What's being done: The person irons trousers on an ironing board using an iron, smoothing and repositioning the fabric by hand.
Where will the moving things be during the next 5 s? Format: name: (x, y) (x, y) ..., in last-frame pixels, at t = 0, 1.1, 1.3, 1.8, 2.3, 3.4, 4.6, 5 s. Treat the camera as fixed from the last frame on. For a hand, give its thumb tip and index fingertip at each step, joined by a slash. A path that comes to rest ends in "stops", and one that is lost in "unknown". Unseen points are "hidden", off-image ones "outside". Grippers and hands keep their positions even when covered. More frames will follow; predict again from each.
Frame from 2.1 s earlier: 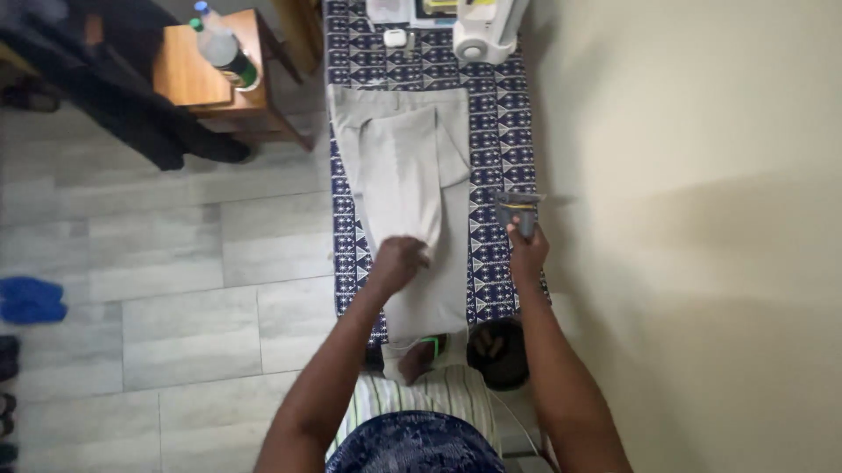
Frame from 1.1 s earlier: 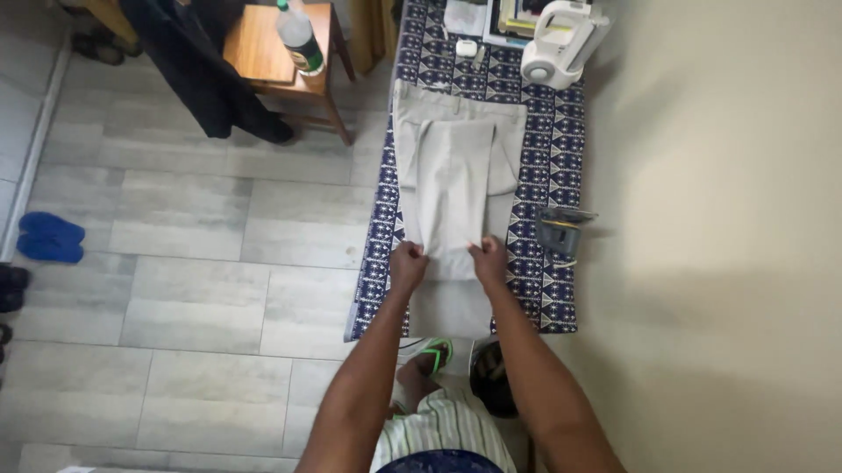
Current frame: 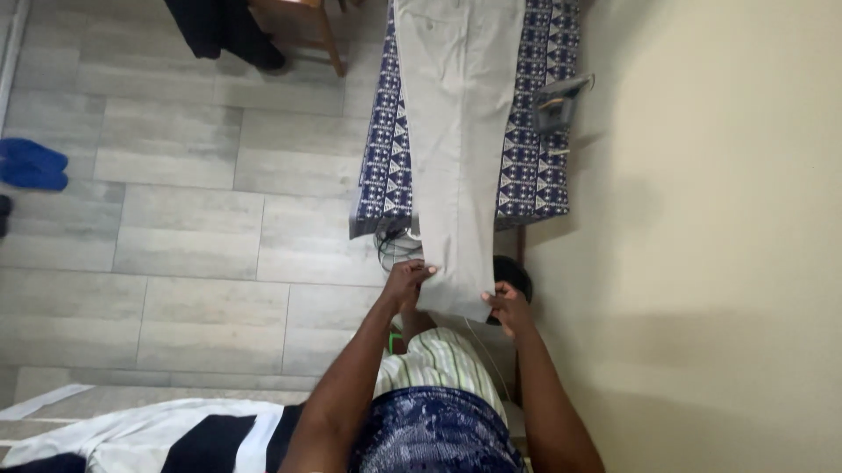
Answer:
light grey trousers: (458, 125) (456, 124) (454, 121) (455, 117) (451, 141) (451, 117) (459, 87) (455, 103)
left hand: (433, 270)/(432, 274) (420, 247)/(415, 249) (416, 247)/(411, 250) (420, 242)/(411, 232) (428, 276)/(428, 272) (423, 267)/(422, 255) (418, 194)/(417, 192) (422, 208)/(416, 204)
right hand: (483, 294)/(490, 290) (459, 265)/(465, 263) (464, 259)/(476, 267) (459, 247)/(470, 240) (456, 281)/(454, 274) (485, 271)/(484, 267) (481, 198)/(483, 198) (482, 214)/(491, 208)

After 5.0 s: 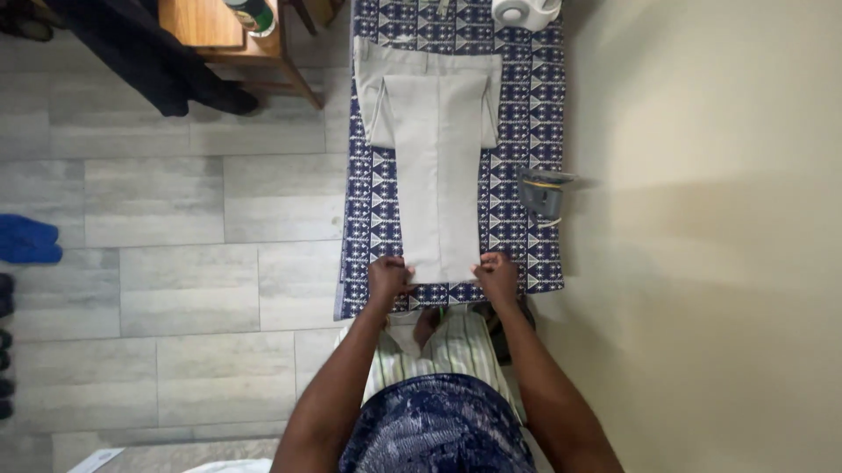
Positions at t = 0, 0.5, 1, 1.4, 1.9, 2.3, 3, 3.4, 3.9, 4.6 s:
light grey trousers: (434, 155) (436, 154) (436, 152) (435, 150) (431, 147) (433, 146) (426, 147) (422, 148) (421, 137) (417, 142)
grey electric iron: (543, 194) (547, 198) (451, 218) (417, 221) (389, 205) (391, 197) (428, 197) (443, 185) (451, 164) (449, 194)
left hand: (411, 269)/(405, 264) (453, 273)/(441, 239) (403, 258)/(403, 239) (397, 251)/(402, 231) (396, 246)/(401, 231) (399, 240)/(402, 227) (396, 230)/(402, 196) (414, 196)/(424, 166) (420, 190)/(432, 156) (403, 219)/(406, 182)
right hand: (473, 267)/(483, 258) (535, 206)/(557, 196) (471, 212)/(470, 210) (429, 208)/(434, 219) (410, 190)/(421, 199) (406, 184)/(418, 185) (429, 186)/(440, 193) (442, 182)/(451, 193) (463, 167)/(465, 184) (463, 187)/(464, 200)

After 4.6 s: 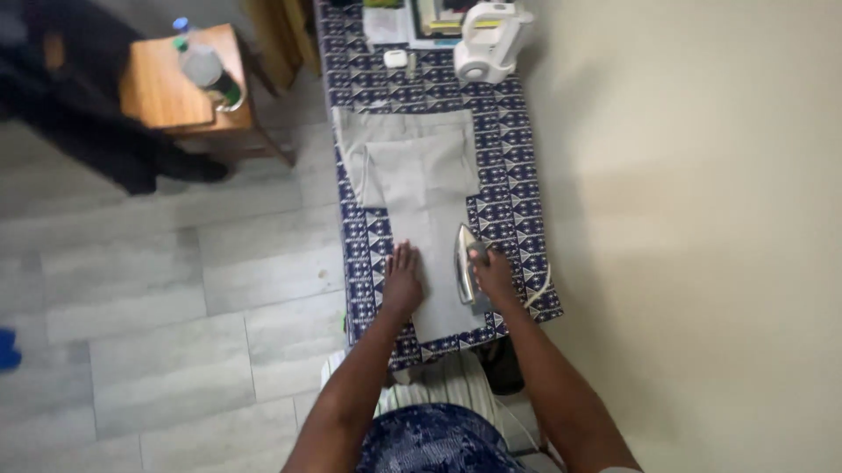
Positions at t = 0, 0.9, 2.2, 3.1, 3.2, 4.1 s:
light grey trousers: (421, 208) (447, 217) (445, 217) (433, 212) stops
grey electric iron: (471, 267) (430, 280) (435, 327) (467, 292) (474, 287) (475, 262)
left hand: (413, 282)/(413, 247) (434, 350)/(420, 350) (419, 288)/(422, 270) (441, 291)/(433, 266) stops
right hand: (471, 249)/(472, 260) (420, 260)/(428, 264) (429, 325)/(435, 329) (469, 277)/(473, 286) (472, 278)/(474, 286) (477, 240)/(476, 252)

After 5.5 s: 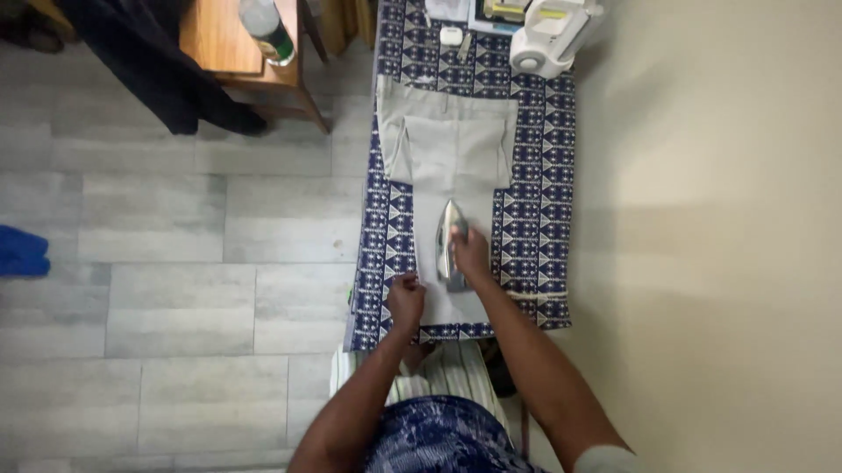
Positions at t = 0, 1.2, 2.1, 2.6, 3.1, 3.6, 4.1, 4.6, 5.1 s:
light grey trousers: (451, 188) (455, 191) (447, 195) (450, 192) (462, 202) (463, 214) (455, 220) (449, 214) (458, 213)
grey electric iron: (451, 246) (451, 252) (484, 242) (544, 255) (554, 287) (558, 281) (558, 281) (558, 281) (556, 271)
left hand: (424, 288)/(414, 279) (429, 279)/(426, 282) (424, 274)/(419, 284) (436, 292)/(431, 292) (451, 301)/(450, 290) (448, 330)/(449, 314) (438, 365)/(437, 352) (427, 367)/(420, 360) (466, 336)/(469, 322)
right hand: (449, 227)/(451, 239) (447, 245)/(453, 240) (489, 218)/(484, 230) (550, 254)/(542, 267) (564, 305)/(557, 299) (507, 303)/(491, 303) (485, 347)/(487, 344) (505, 348)/(507, 347) (549, 288)/(557, 285)

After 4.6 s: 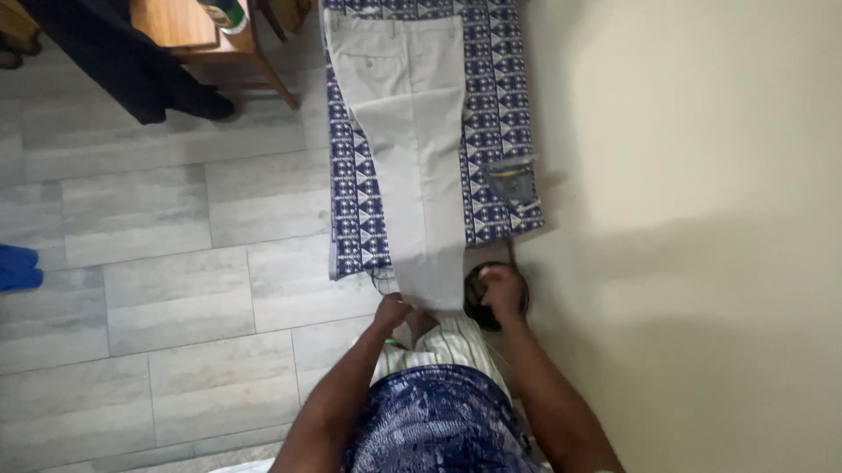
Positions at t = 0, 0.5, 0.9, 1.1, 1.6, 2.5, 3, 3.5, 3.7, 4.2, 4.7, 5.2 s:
light grey trousers: (414, 155) (414, 139) (412, 127) (413, 121) (406, 119) (409, 128) (416, 128) (416, 130) (416, 134) (413, 127) (419, 126) (426, 124)
grey electric iron: (513, 183) (513, 176) (446, 242) (430, 211) (434, 180) (452, 247) (409, 194) (395, 190) (393, 196) (387, 187) (394, 178) (392, 177)
left hand: (414, 306)/(407, 302) (439, 257)/(441, 245) (424, 195)/(436, 171) (406, 157)/(420, 127) (397, 180)/(403, 144) (371, 174)/(372, 171) (377, 157)/(370, 162) (381, 163)/(369, 169) (379, 162)/(368, 167) (375, 157)/(369, 166) (376, 167)/(375, 167) (377, 180)/(378, 174)
right hand: (485, 274)/(488, 274) (508, 192)/(516, 191) (450, 238)/(447, 245) (427, 205)/(431, 209) (436, 168)/(443, 183) (457, 236)/(456, 248) (405, 178)/(411, 185) (391, 184)/(398, 188) (387, 184)/(398, 187) (382, 181)/(394, 188) (391, 169)/(402, 180) (388, 165)/(401, 172)

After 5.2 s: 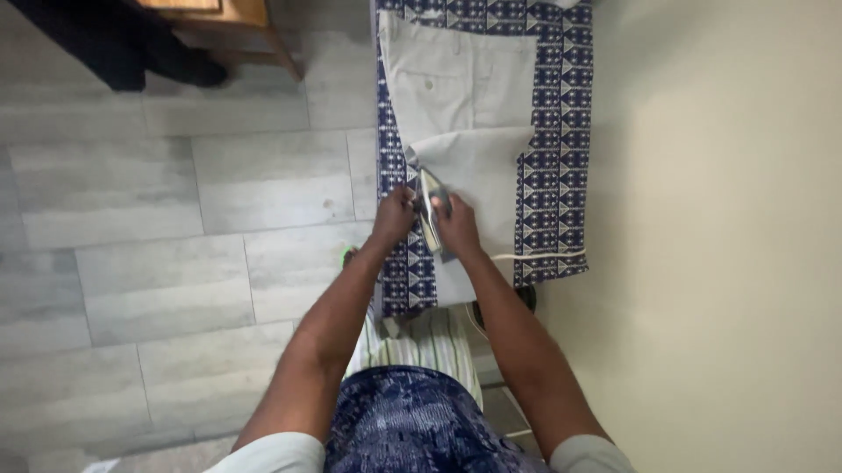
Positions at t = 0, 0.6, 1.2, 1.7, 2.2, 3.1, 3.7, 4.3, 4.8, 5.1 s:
light grey trousers: (468, 147) (458, 152) (456, 158) (458, 153) (465, 153) (454, 150) (451, 137) (450, 134) (453, 142) (456, 156)
grey electric iron: (434, 213) (461, 275) (462, 232) (474, 238) (442, 236) (462, 222) (474, 200) (495, 189) (501, 283) (556, 235)
left hand: (410, 205)/(409, 198) (426, 234)/(425, 191) (424, 238)/(416, 192) (412, 223)/(407, 187) (408, 212)/(411, 199) (441, 220)/(433, 183) (457, 191)/(447, 165) (463, 188)/(447, 158) (457, 229)/(444, 196) (437, 250)/(419, 228)
right hand: (433, 202)/(442, 205) (462, 271)/(461, 269) (461, 226)/(467, 220) (472, 228)/(469, 224) (440, 225)/(445, 224) (467, 216)/(473, 210) (483, 194)/(485, 195) (505, 171)/(502, 184) (507, 274)/(507, 276) (567, 237)/(553, 255)

